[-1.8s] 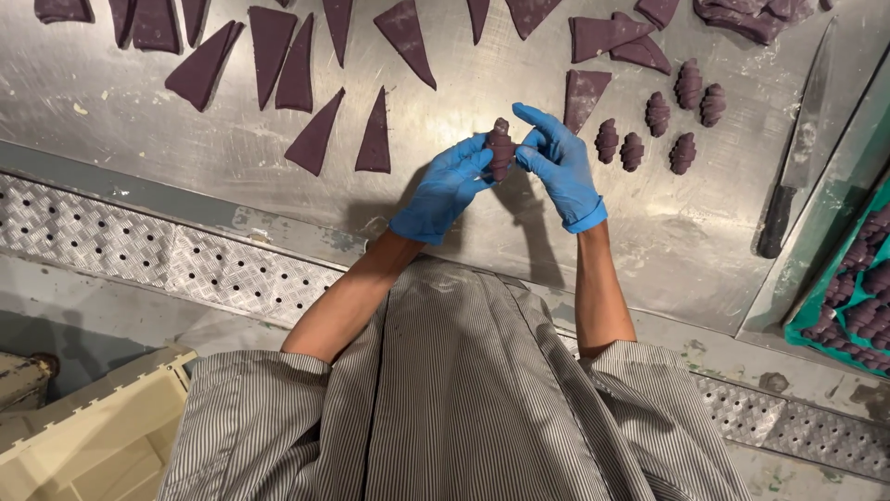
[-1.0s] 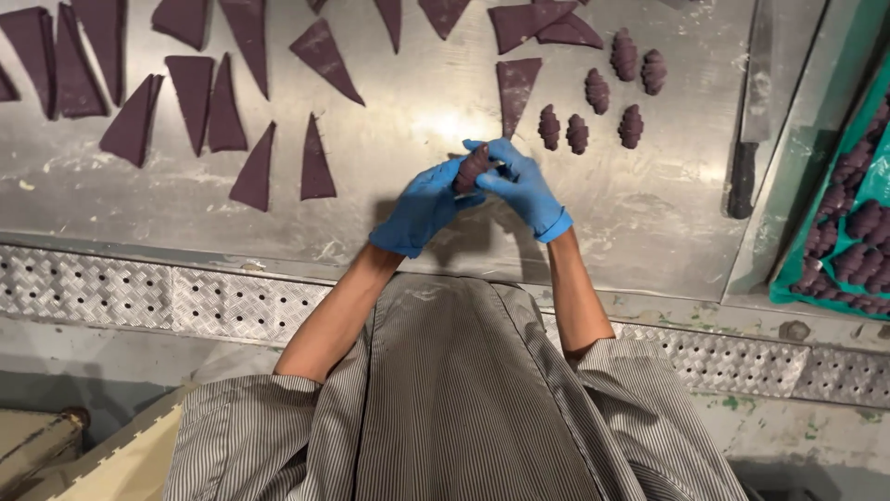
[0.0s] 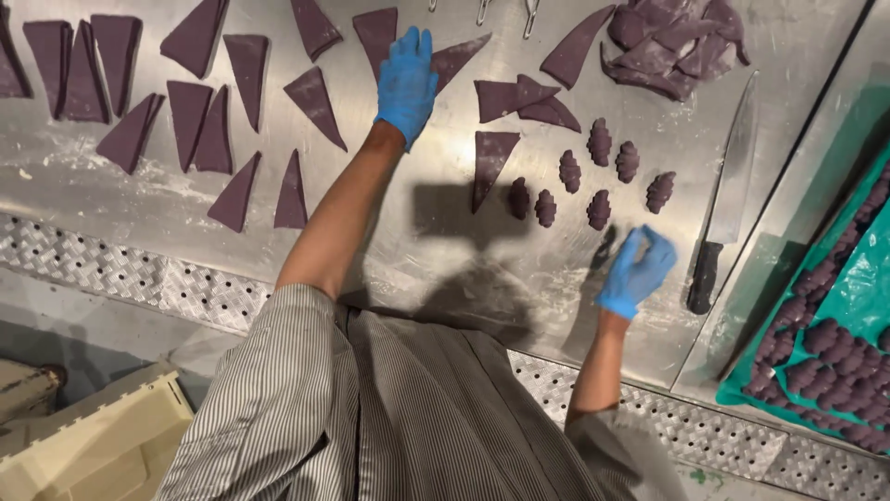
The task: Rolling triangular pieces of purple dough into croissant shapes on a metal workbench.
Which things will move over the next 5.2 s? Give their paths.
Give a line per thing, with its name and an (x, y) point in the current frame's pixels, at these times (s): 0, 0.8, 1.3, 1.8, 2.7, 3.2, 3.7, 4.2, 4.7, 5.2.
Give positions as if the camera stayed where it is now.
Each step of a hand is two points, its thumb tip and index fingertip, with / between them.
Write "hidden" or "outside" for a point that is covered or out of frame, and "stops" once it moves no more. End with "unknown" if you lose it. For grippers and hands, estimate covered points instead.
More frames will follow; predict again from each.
purple dough piece: (448, 63) (440, 206) (427, 222) (426, 212) (423, 208) (424, 213) (426, 210) (421, 209) stops
left hand: (427, 74)/(418, 33) (429, 217)/(439, 215) (414, 247)/(404, 247) (435, 290)/(438, 239) (409, 248)/(415, 217) (398, 238)/(410, 230) (421, 232)/(414, 218) (404, 237)/(417, 225) (426, 237)/(411, 223) (425, 235)/(417, 223)
right hand: (636, 230)/(646, 230) (453, 180)/(426, 184) (436, 198)/(430, 196) (437, 181)/(431, 182) (439, 213)/(443, 193) (440, 253)/(438, 242) (432, 241)/(437, 232) (429, 251)/(431, 236) (426, 239)/(438, 236) (425, 235)/(427, 226)

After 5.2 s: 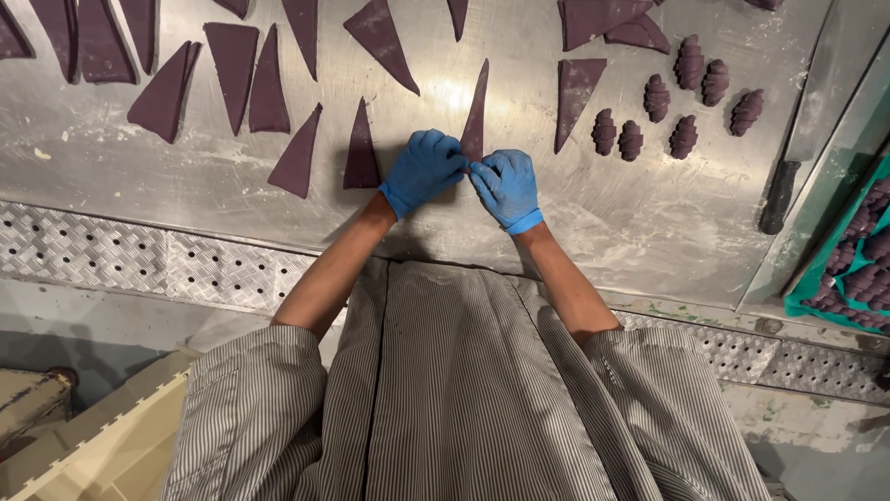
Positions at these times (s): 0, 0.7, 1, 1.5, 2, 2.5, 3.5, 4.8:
purple dough piece: (473, 136) (474, 124) (476, 122) (479, 95) (485, 99) (491, 111) (516, 126) (669, 143)
purple dough piece: (576, 90) (576, 90) (576, 90) (576, 90) (576, 90) (576, 90) (576, 90) (581, 57)
left hand: (468, 177)/(458, 164) (471, 157)/(461, 145) (474, 146)/(468, 131) (480, 131)/(497, 98) (478, 121)/(484, 107) (489, 126)/(503, 108) (505, 131)/(520, 111) (563, 52)/(571, 34)
right hand: (471, 176)/(475, 165) (468, 155)/(475, 142) (470, 147)/(476, 129) (478, 127)/(487, 115) (489, 112)/(492, 70) (500, 122)/(505, 72) (535, 127)/(538, 86) (632, 171)/(652, 169)

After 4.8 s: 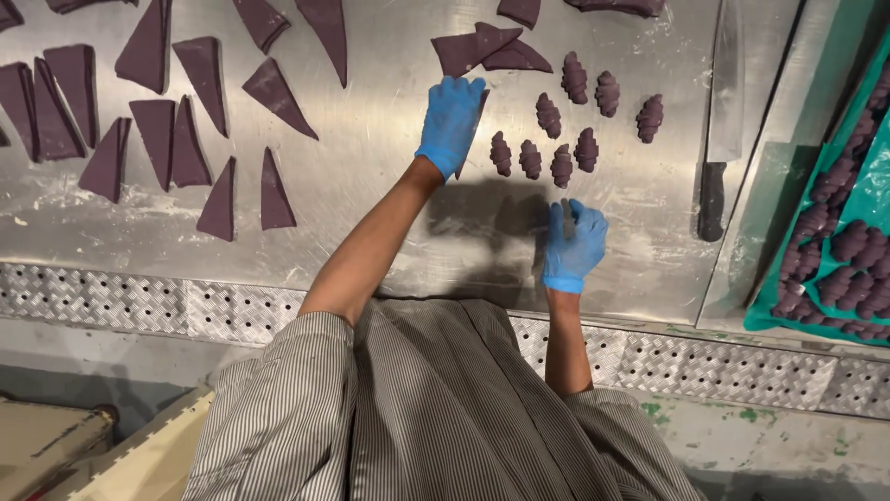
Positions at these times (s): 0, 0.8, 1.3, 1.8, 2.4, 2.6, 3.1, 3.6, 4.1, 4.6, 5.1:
purple dough piece: (477, 111) (444, 179) (494, 240) (435, 241) (403, 227) (403, 211) (394, 197) (391, 189) (394, 172) (392, 183) (391, 188)
purple dough triangle: hidden (432, 160) (447, 175) stops
left hand: (473, 101)/(478, 85) (450, 209)/(451, 203) (449, 197)/(449, 189) (441, 223)/(457, 239) (408, 220)/(425, 208) (403, 219)/(423, 215) (393, 221)/(373, 235) (425, 257)/(416, 209) (424, 265)/(422, 217) (396, 221)/(392, 192) (378, 207)/(372, 208)
right hand: (554, 205)/(572, 202) (457, 166)/(445, 174) (511, 234)/(502, 236) (454, 230)/(445, 230) (420, 178)/(404, 187) (415, 170)/(403, 173) (406, 157)/(397, 157) (403, 153)/(395, 155) (416, 86)/(406, 93) (431, 169)/(429, 154) (424, 225)/(420, 213)

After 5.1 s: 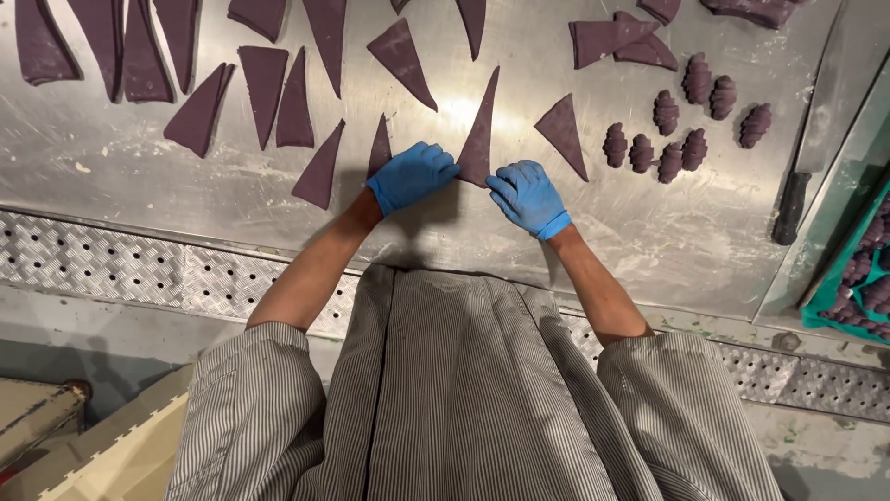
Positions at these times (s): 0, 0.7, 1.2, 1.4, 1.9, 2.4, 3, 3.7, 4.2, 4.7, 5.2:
purple dough piece: (478, 143) (475, 144) (476, 140) (475, 145) (476, 140) (476, 137) (478, 125) (479, 120) (488, 110) (484, 131) (498, 139)
left hand: (443, 170)/(438, 170) (460, 161)/(455, 154) (451, 175)/(458, 167) (455, 179)/(456, 170) (468, 172)/(454, 163) (471, 178)/(461, 161) (477, 159)/(470, 142) (479, 135)/(478, 118) (489, 115)/(491, 82) (479, 130)/(492, 126) (489, 147)/(502, 137)
right hand: (492, 192)/(491, 178) (482, 173)/(485, 166) (486, 190)/(485, 172) (479, 190)/(483, 170) (475, 174)/(488, 168) (476, 174)/(480, 164) (472, 159)/(479, 143) (475, 137)/(482, 121) (498, 117)/(515, 83) (495, 134)/(499, 91) (511, 146)/(514, 105)

